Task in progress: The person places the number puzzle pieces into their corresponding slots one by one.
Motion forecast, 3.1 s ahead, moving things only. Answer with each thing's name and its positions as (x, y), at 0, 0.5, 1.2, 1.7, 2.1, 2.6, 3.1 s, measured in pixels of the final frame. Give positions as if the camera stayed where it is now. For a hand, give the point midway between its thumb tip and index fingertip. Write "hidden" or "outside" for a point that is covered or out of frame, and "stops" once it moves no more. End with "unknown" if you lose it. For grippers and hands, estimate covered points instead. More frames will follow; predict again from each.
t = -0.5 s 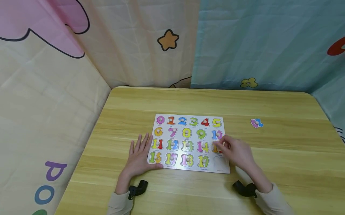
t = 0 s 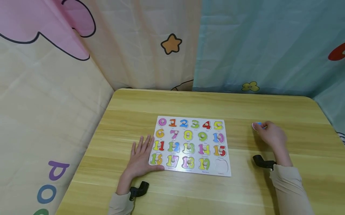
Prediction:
blue and pink number 20 puzzle piece: (258, 126) (258, 126) (256, 125) (238, 135) (224, 159) (221, 164) (221, 164)
right hand: (257, 127) (259, 128) (258, 127) (239, 136) (225, 160) (222, 166) (222, 166)

